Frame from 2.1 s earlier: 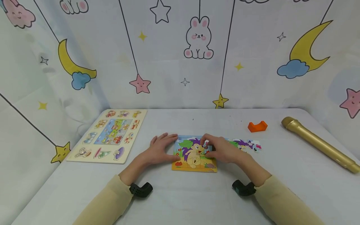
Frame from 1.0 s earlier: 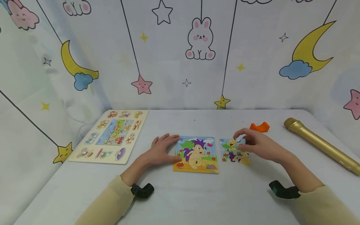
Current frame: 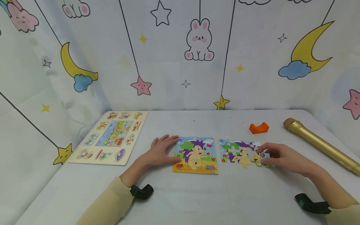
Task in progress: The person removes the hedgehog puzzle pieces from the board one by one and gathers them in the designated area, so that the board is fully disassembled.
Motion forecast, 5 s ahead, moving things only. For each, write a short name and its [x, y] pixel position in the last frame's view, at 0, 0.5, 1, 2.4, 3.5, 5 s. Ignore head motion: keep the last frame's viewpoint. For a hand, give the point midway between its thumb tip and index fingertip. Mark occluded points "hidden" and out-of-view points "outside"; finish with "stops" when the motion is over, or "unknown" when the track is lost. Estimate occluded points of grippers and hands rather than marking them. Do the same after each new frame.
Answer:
corner jigsaw piece with red apple: [181, 165] [181, 165] [181, 165] [181, 165] [180, 163] [229, 172]
left hand: [181, 150] [181, 149] [181, 150] [180, 157] [179, 159] [178, 160]
right hand: [261, 157] [260, 159] [261, 156] [185, 157] [181, 160] [228, 165]

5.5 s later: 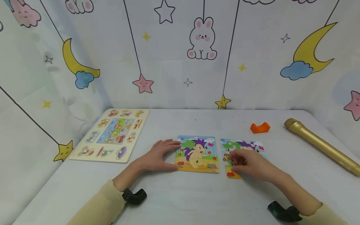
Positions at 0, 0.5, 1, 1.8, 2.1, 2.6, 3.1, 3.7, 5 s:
jigsaw piece with hedgehog belly: [196, 164] [196, 164] [196, 164] [196, 163] [196, 162] [197, 159] [215, 158] [247, 169] [252, 173]
right hand: [231, 166] [229, 162] [211, 152] [197, 164] [197, 165] [198, 158] [218, 156] [248, 169] [252, 173]

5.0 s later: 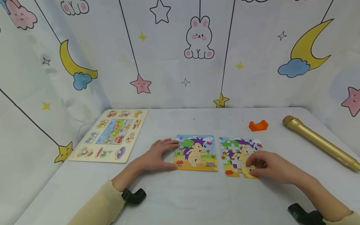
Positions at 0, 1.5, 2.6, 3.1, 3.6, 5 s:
corner jigsaw piece with grey stone: [210, 164] [210, 164] [208, 162] [209, 159] [210, 156] [268, 172]
right hand: [250, 171] [210, 145] [207, 161] [207, 158] [209, 154] [267, 168]

